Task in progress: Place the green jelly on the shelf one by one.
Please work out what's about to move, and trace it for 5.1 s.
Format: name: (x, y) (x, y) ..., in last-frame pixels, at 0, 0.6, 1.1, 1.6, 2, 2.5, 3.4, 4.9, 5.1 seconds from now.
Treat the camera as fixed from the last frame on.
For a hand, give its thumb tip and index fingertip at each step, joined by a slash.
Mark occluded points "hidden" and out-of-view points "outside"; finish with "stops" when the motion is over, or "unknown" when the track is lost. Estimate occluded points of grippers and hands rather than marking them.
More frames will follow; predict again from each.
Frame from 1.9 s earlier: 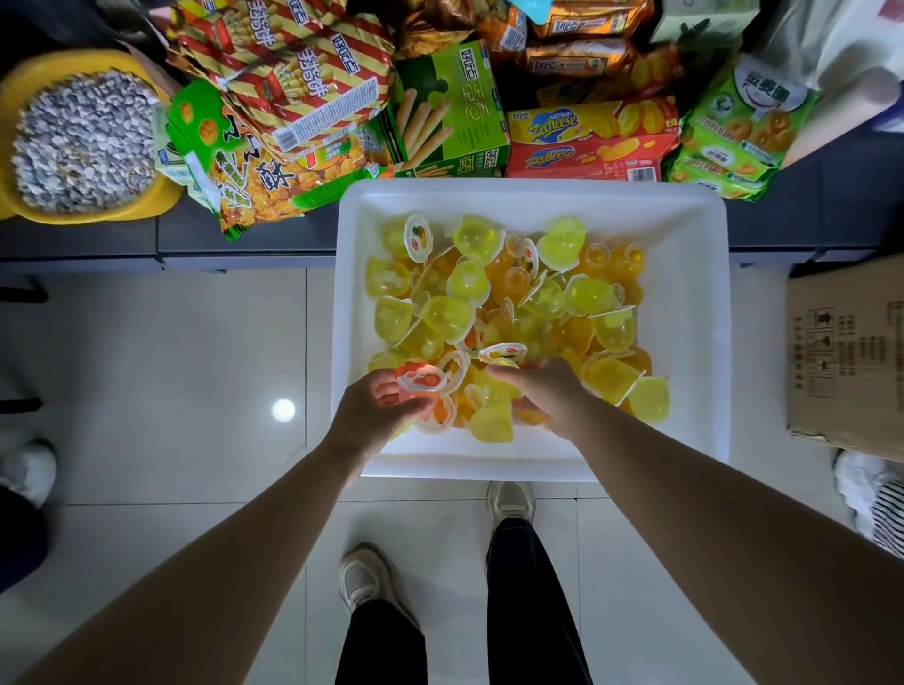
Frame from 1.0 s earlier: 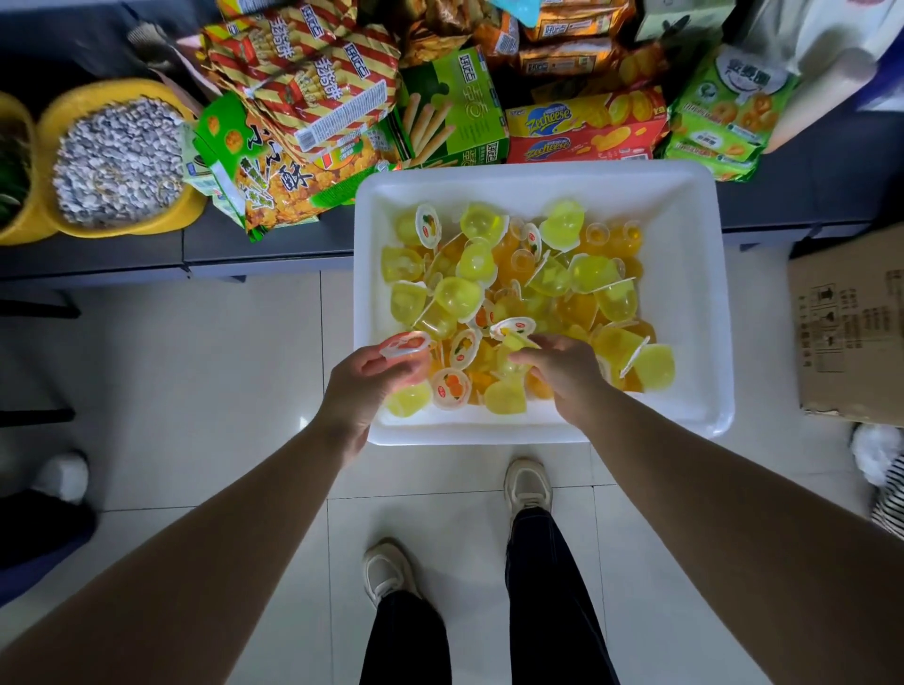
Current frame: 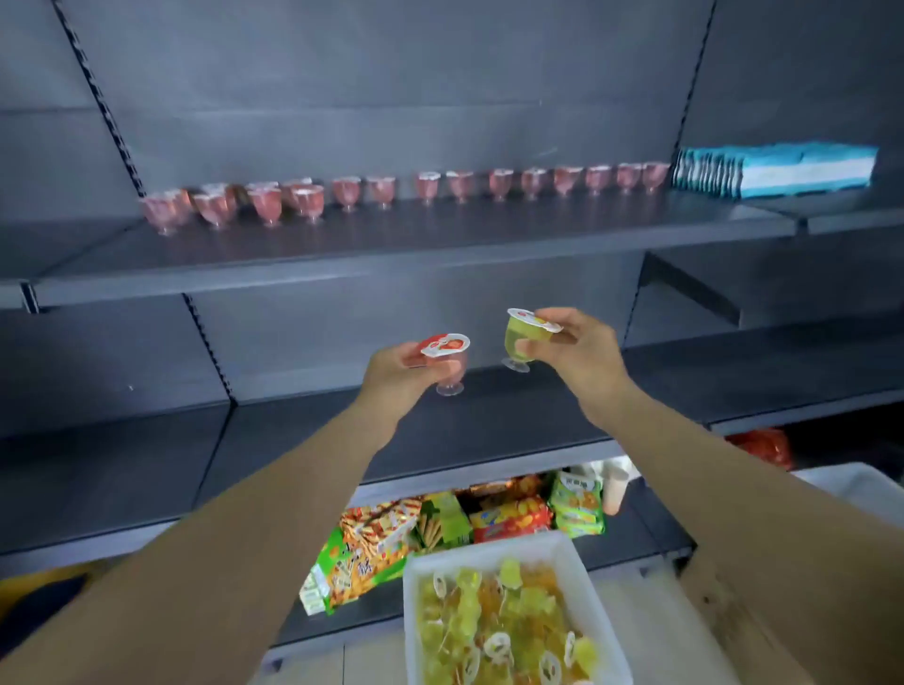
pink jelly cup: (446, 362) (398, 169) (359, 202) stops
green jelly cup: (527, 336) (489, 139) (412, 196) (392, 199) stops
left hand: (456, 368)/(450, 351) (411, 168)/(396, 160) (369, 206)/(359, 201) (358, 199)/(348, 196) (357, 202)/(349, 199) (391, 221)/(371, 209) (483, 529)/(467, 504) unknown
right hand: (515, 347)/(530, 318) (478, 144)/(491, 114) (405, 203)/(410, 182) (387, 206)/(390, 185) (388, 208)/(390, 187) (444, 201)/(446, 179) (552, 484)/(542, 454) (555, 646)/(557, 623) (552, 637)/(554, 615)

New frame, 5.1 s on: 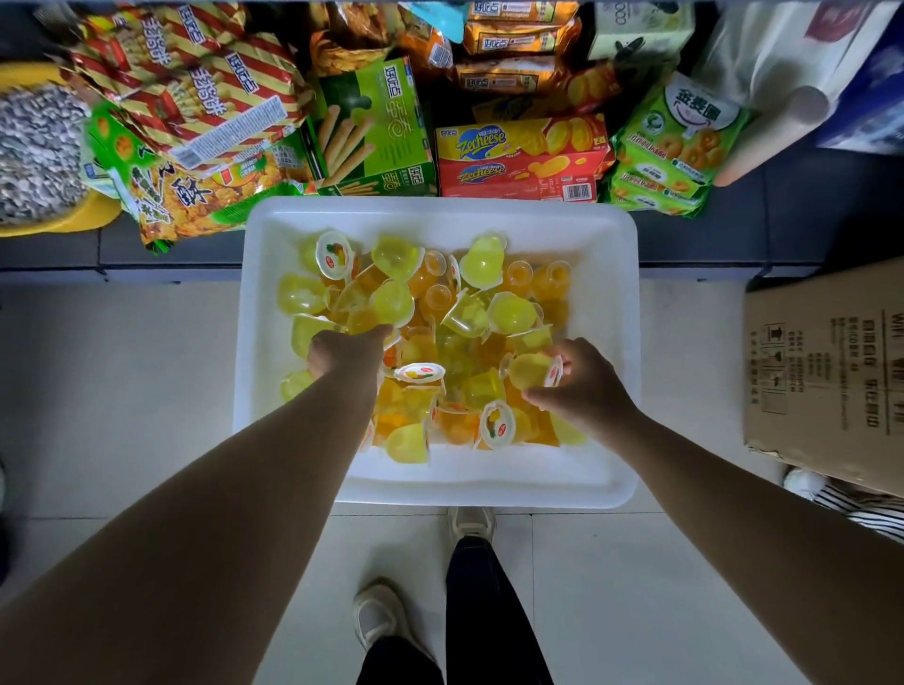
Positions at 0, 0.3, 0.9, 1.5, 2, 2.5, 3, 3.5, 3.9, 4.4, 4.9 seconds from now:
green jelly cup: (534, 371) (527, 365) (517, 342) hidden hidden hidden hidden hidden hidden hidden hidden
left hand: (388, 318)/(348, 337) (395, 336)/(375, 351) (372, 357)/(367, 332) unknown
right hand: (519, 391)/(540, 351) (511, 386)/(529, 341) (492, 375)/(522, 313) unknown

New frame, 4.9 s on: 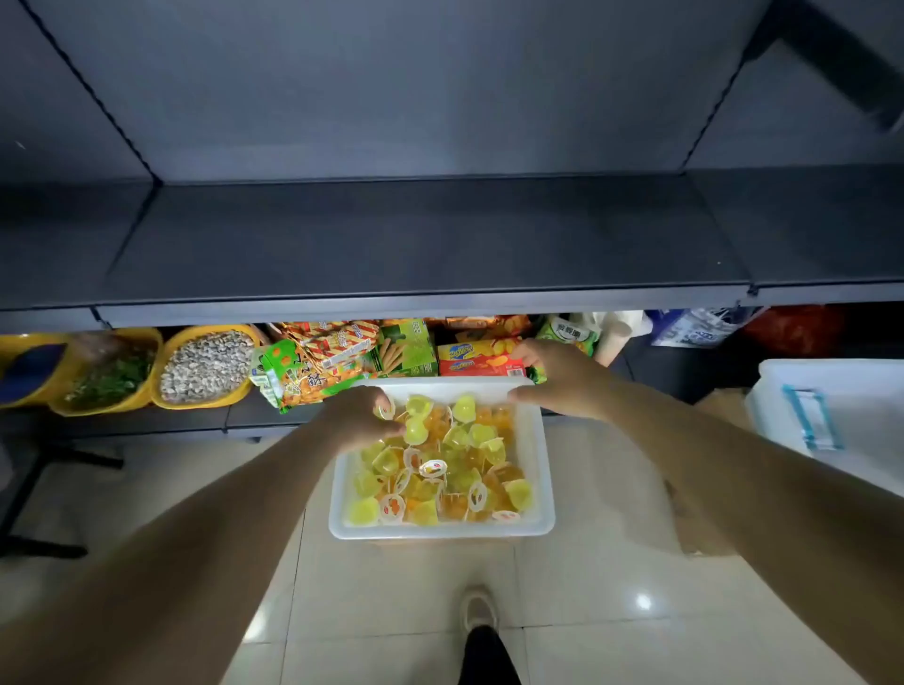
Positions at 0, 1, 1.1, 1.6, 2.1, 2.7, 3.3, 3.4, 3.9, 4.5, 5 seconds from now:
green jelly cup: hidden (398, 478) (398, 479) (403, 481) (416, 463) (440, 284) outside outside outside outside outside
green jelly cup: hidden (495, 450) (495, 450) (494, 454) (492, 454) (525, 252) outside outside outside outside outside
left hand: (406, 429)/(386, 408) (420, 476)/(395, 473) (418, 477)/(393, 478) (422, 472)/(397, 485) (421, 465)/(417, 459) (447, 285)/(451, 286) outside outside outside outside outside
right hand: (506, 395)/(508, 357) (482, 446)/(504, 442) (483, 447)/(504, 443) (483, 451)/(498, 450) (481, 455)/(489, 447) (512, 273)/(522, 240) outside outside outside outside outside

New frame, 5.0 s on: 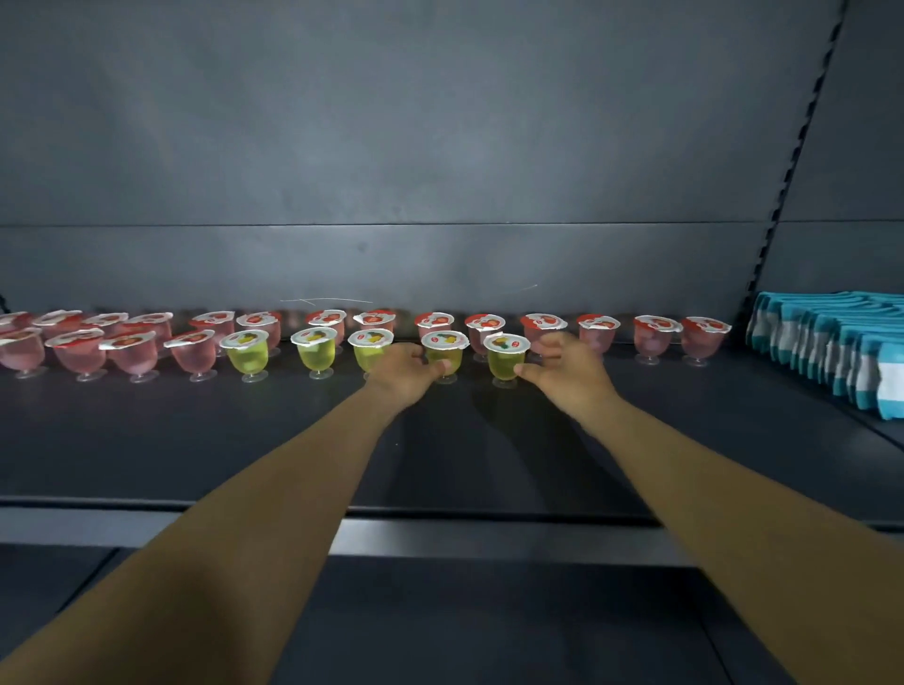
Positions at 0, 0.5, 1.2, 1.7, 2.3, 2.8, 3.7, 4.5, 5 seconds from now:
green jelly cup: outside outside outside outside outside outside hidden (502, 444) (573, 368)
green jelly cup: outside outside outside outside outside outside hidden (711, 398) (651, 363)
left hand: (450, 361)/(436, 368) (336, 571)/(342, 443) outside outside outside outside unknown
right hand: (513, 371)/(531, 348) (451, 592)/(504, 436) outside outside outside outside unknown

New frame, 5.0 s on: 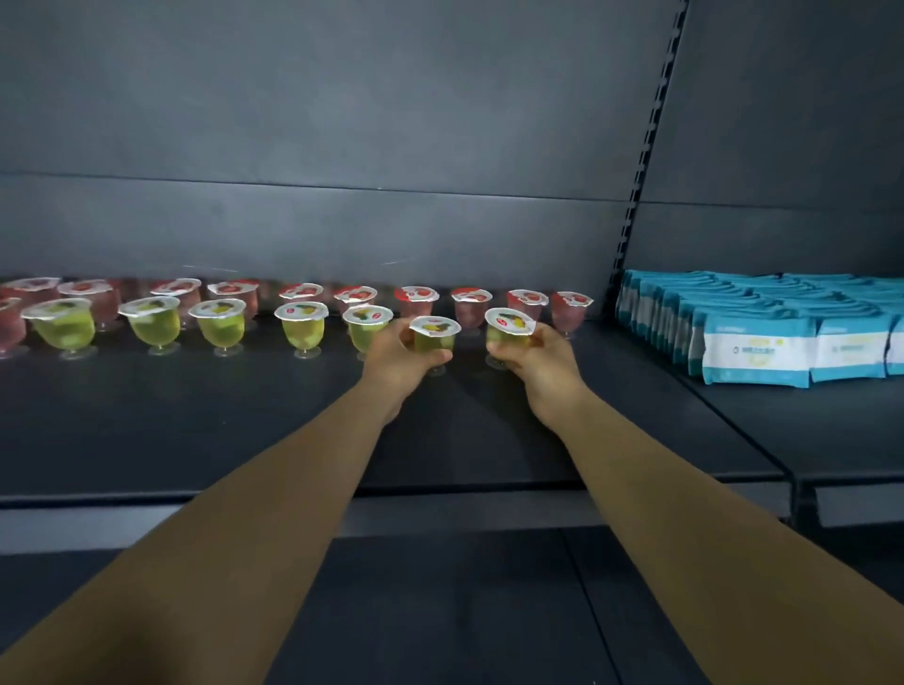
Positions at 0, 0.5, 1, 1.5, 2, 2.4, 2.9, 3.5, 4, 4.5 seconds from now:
green jelly cup: (434, 340) (443, 328) (464, 320) stops
left hand: (450, 353)/(433, 327) (459, 339)/(436, 315) (439, 356)/(420, 331) outside outside outside outside outside outside outside
right hand: (482, 352)/(499, 331) (486, 339)/(499, 321) (505, 346)/(521, 328) outside outside outside outside outside outside outside

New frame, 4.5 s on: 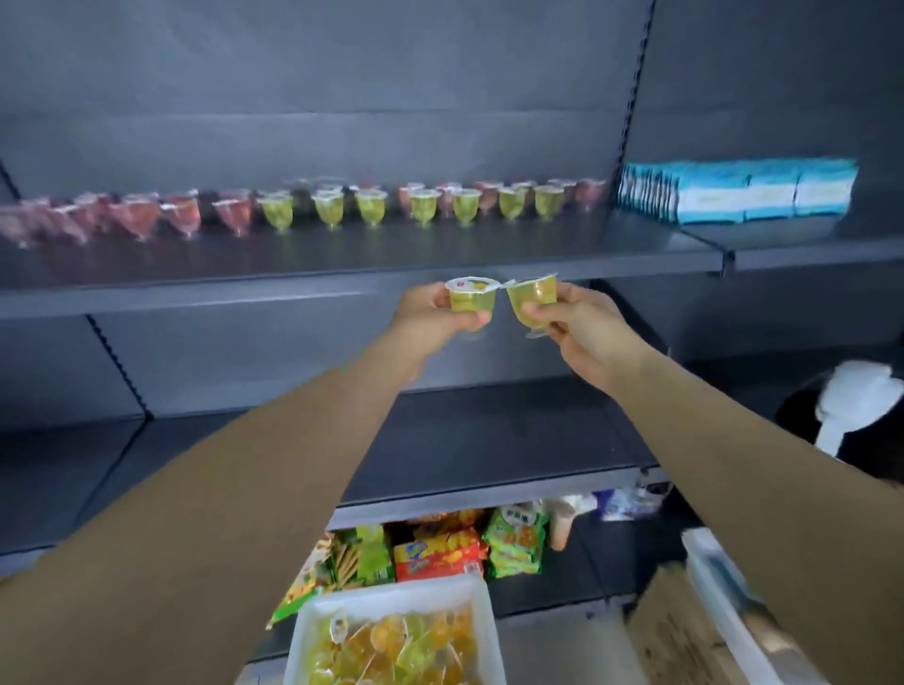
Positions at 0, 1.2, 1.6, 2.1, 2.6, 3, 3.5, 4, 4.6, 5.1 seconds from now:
green jelly cup: (472, 302) (583, 201) (583, 204) (583, 204) (583, 204) hidden hidden hidden hidden hidden
green jelly cup: (533, 301) (619, 198) (618, 202) (618, 202) (618, 202) hidden hidden hidden hidden hidden
green jelly cup: outside outside outside outside outside outside outside outside outside (325, 636)
green jelly cup: (415, 657) (415, 657) (415, 657) (415, 657) (415, 657) (415, 657) (415, 657) (412, 659) (418, 655) (376, 612)
left hand: (488, 321)/(481, 300) (593, 206)/(576, 198) (595, 212)/(582, 212) (500, 252)/(489, 205) (341, 540)/(347, 477) (342, 673)/(337, 632) (386, 673)/(371, 678) (399, 682)/outside outside/(376, 683) (319, 639)/(324, 639)
right hand: (521, 313)/(521, 291) (612, 208)/(617, 195) (620, 213)/(640, 202) (559, 259)/(577, 206) (428, 532)/(443, 464) (424, 648)/(435, 600) (416, 677)/(428, 644) (406, 665)/(419, 643) (410, 664)/(427, 641) (361, 633)/(376, 609)

